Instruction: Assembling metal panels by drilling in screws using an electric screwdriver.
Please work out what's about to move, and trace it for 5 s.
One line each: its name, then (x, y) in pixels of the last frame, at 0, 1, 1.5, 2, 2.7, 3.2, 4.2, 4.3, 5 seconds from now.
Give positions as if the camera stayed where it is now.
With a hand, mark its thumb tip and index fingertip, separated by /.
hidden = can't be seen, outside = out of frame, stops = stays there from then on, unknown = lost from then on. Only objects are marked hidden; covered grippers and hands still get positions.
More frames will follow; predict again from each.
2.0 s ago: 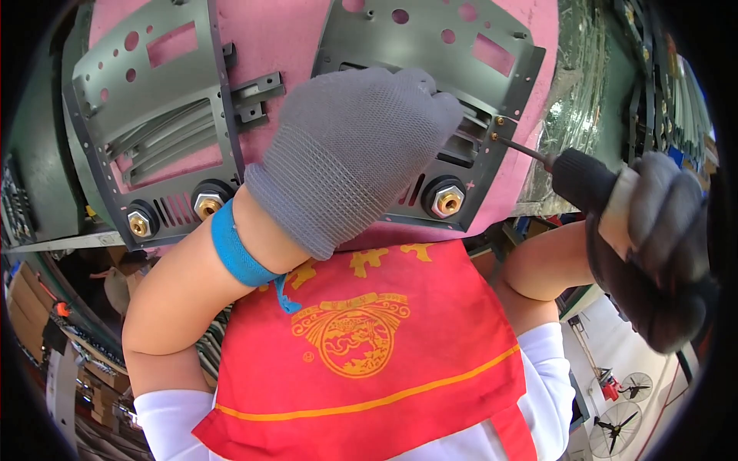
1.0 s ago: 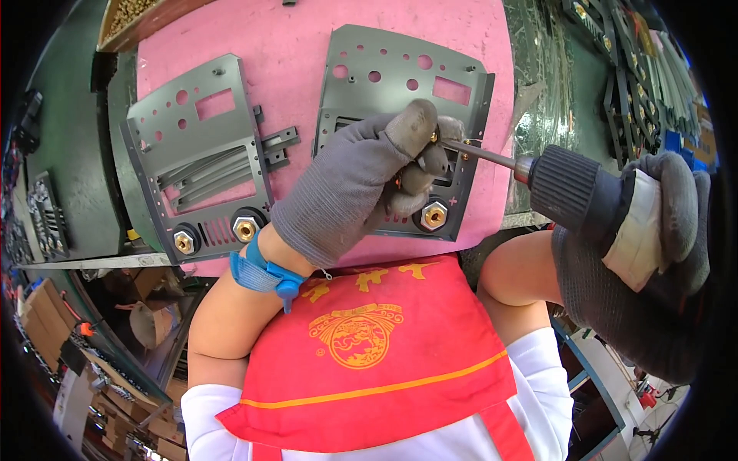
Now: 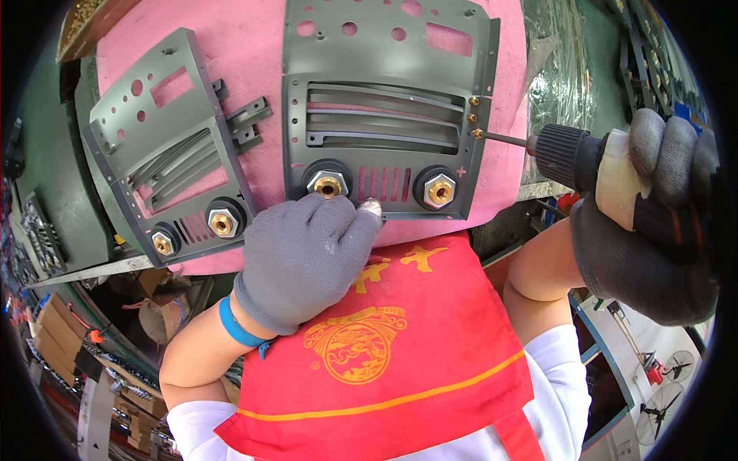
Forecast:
orange and black electric screwdriver: (588, 163) (557, 173) (640, 205) (652, 208) (636, 228) (586, 191) (561, 198) (546, 215) (684, 147)
gray metal panel with brass sockets: (386, 106) (388, 112) (392, 81) (392, 81) (392, 81) (389, 115) (401, 126) (404, 130) (380, 57)
small brass screw: hidden hidden hidden (434, 116) (452, 136) (471, 158) (472, 181) (470, 182) hidden
left hand: (353, 232)/(370, 210) (358, 238)/(373, 216) (422, 88)/(451, 108) (407, 56)/(466, 111) (414, 80)/(484, 136) (347, 240)/(375, 214) (357, 247)/(373, 223) (359, 246)/(371, 226) (383, 159)/(405, 134)
right hand: (676, 341)/(673, 292) (676, 312)/(672, 269) unknown

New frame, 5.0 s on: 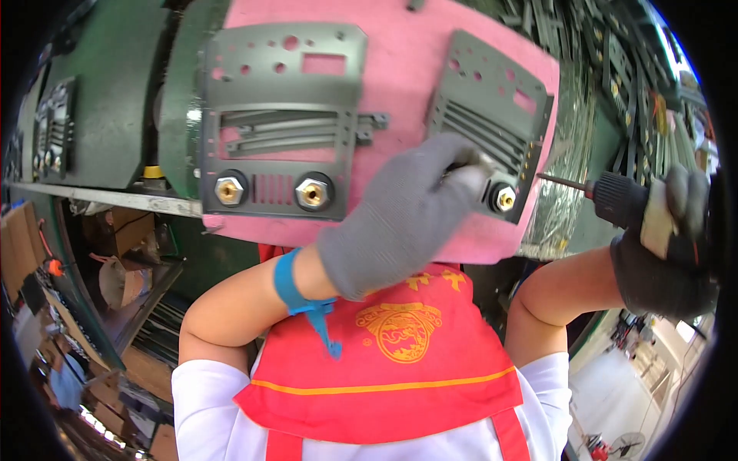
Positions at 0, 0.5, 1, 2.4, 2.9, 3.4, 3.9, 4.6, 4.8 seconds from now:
orange and black electric screwdriver: (632, 204) hidden (423, 121) (469, 70) (473, 45) (500, 34) (497, 13) (447, 47) (393, 40)
gray metal panel with brass sockets: (280, 122) (280, 122) (280, 122) (305, 123) (305, 112) (305, 113) (323, 115) (314, 111) (281, 70)
small brass screw: hidden hidden hidden (333, 94) (364, 79) (363, 87) (361, 88) (344, 88) (344, 88)
left hand: (474, 187)/(481, 178) (298, 125)/(333, 149) (261, 103)/(323, 128) (288, 236)/(283, 207) (291, 215)/(289, 192) (292, 222)/(291, 195) (323, 91)/(336, 45) (333, 81)/(338, 32) (291, 77)/(332, 74)

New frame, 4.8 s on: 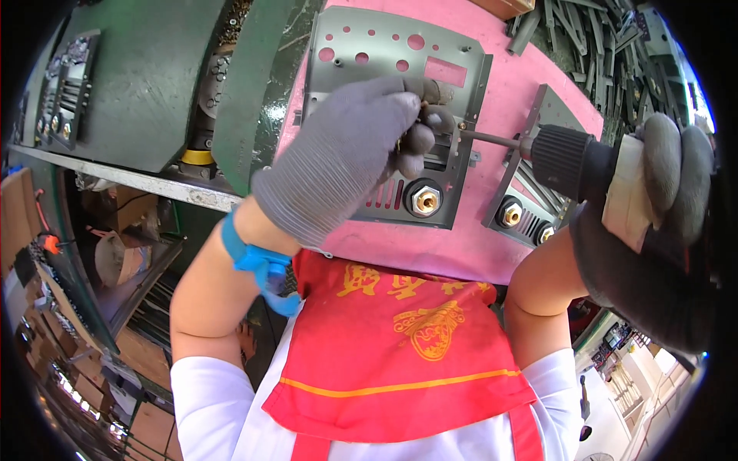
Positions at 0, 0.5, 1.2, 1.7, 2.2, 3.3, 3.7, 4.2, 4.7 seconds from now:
orange and black electric screwdriver: (600, 171) (623, 185) (602, 188) (617, 186) (606, 203) (569, 165) (576, 191) (629, 269) (594, 232)
gray metal panel with brass sockets: (392, 81) (392, 81) (392, 81) (385, 123) (377, 124) (369, 136) (372, 130) (379, 130) (379, 130)
small brass screw: hidden hidden hidden (462, 129) (457, 141) (442, 153) (441, 150) (444, 159) (444, 159)
left hand: (411, 95)/(440, 99) (419, 82)/(451, 96) (420, 99)/(450, 149) (372, 239)/(374, 219) (381, 172)/(393, 144) (364, 246)/(361, 229) (367, 243)/(362, 224) (407, 154)/(428, 146) (443, 139)/(458, 155)

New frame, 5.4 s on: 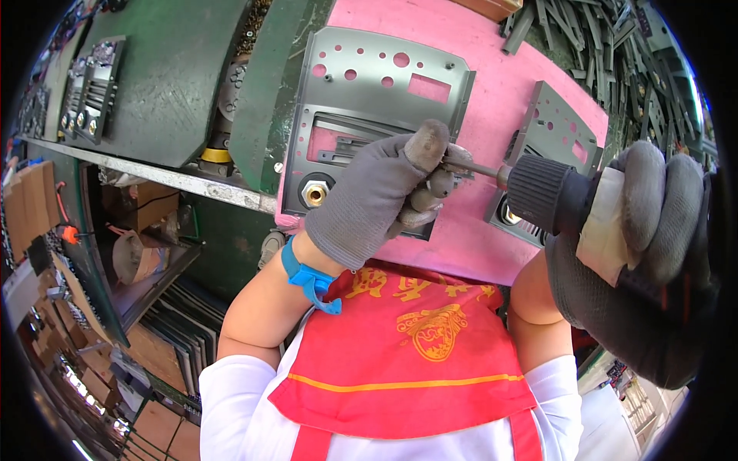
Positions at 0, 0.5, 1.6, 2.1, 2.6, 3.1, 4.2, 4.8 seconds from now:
orange and black electric screwdriver: (580, 204) (624, 205) (600, 200) (587, 164) (644, 230) (643, 257) (702, 278) (696, 159)
gray metal panel with brass sockets: (378, 127) (375, 133) (415, 141) (420, 126) (417, 126) (427, 115) stops
small brass screw: hidden (492, 145) (480, 172) (473, 175) (474, 176) hidden hidden hidden
left hand: (434, 121)/(462, 160) (361, 240)/(369, 219) (396, 241)/(413, 224) (429, 157)/(437, 147) (437, 165)/(436, 152) (448, 129)/(465, 126) (457, 133)/(475, 165) (433, 136)/(432, 147)
right hand: (656, 310)/(653, 259) (676, 236)/(664, 208) (651, 170)/(608, 132) (631, 127)/(570, 115) (623, 244)/(609, 193) (694, 304)/(678, 249) (693, 260)/(668, 212) unknown

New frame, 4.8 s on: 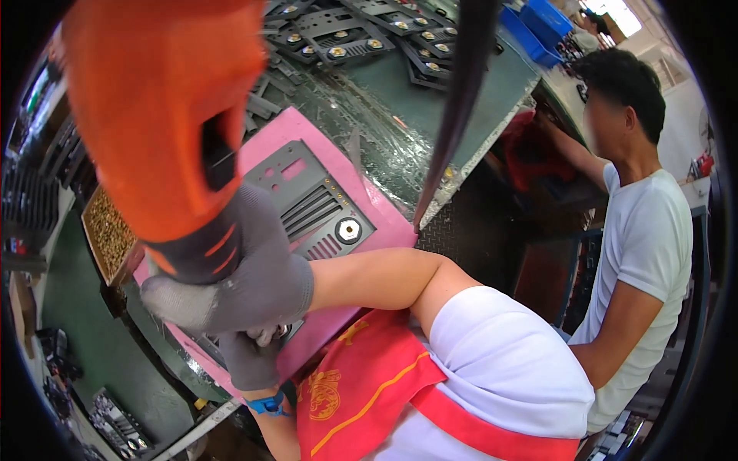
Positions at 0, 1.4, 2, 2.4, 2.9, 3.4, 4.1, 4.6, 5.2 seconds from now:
orange and black electric screwdriver: (179, 161) (249, 302) (233, 337) (211, 324) (199, 274) (140, 228) (147, 321) (139, 311) (147, 317)
gray metal panel with brass sockets: (205, 343) (229, 327) (232, 332) (235, 324) (228, 307) (210, 286) stops
left hand: (229, 308)/(240, 308) (287, 368)/(277, 362) (292, 376)/(283, 366) (254, 326)/(243, 321) (256, 320)/(248, 311) (246, 315)/(239, 317) (225, 325)/(219, 306) (219, 323)/(211, 313) (228, 326)/(216, 316)
right hand: (166, 284)/(144, 189) (223, 298)/(255, 295) (226, 361)/(229, 322) (183, 327)/(199, 303) (192, 281)/(214, 275) (173, 293)/(155, 262) (188, 356)/(140, 327) (174, 339)/(125, 305) (191, 344)/(133, 309)

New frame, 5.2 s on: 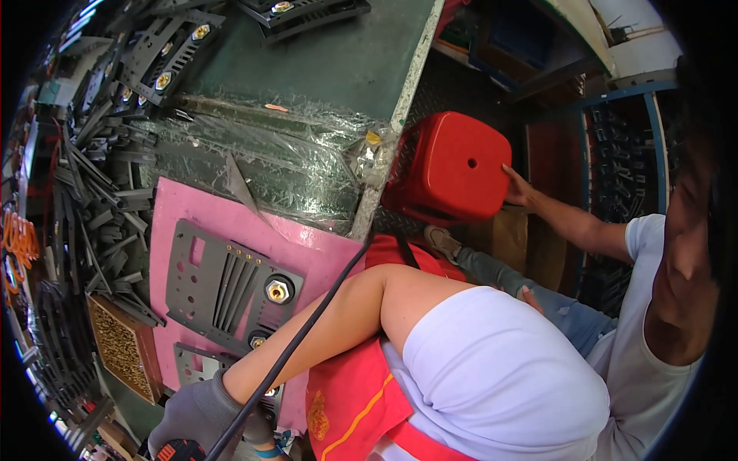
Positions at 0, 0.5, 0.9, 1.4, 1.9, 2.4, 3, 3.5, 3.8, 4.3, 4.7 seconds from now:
orange and black electric screwdriver: (181, 452) (183, 457) (186, 458) outside (139, 385) (142, 396) outside outside outside outside (171, 453)
gray metal panel with brass sockets: (205, 366) (205, 366) (205, 366) (205, 366) (205, 366) (205, 366) (205, 366) (205, 366) (230, 376) (223, 325) (222, 330)
left hand: (246, 389)/(234, 383) (249, 393)/(241, 385) (243, 392)/(235, 385) (265, 427)/(253, 420) (217, 420)/(224, 400) (216, 380)/(228, 367) (204, 395)/(227, 377) (203, 402)/(220, 385) (248, 432)/(245, 418) (246, 387)/(226, 373) (244, 390)/(219, 372)
right hand: (216, 455)/(171, 449) (227, 453)/(177, 449) (222, 453)/(172, 448) (228, 460)/(170, 457) (196, 429)/(167, 422) (191, 413)/(189, 409) outside outside outside outside/(170, 447) outside/(163, 445)

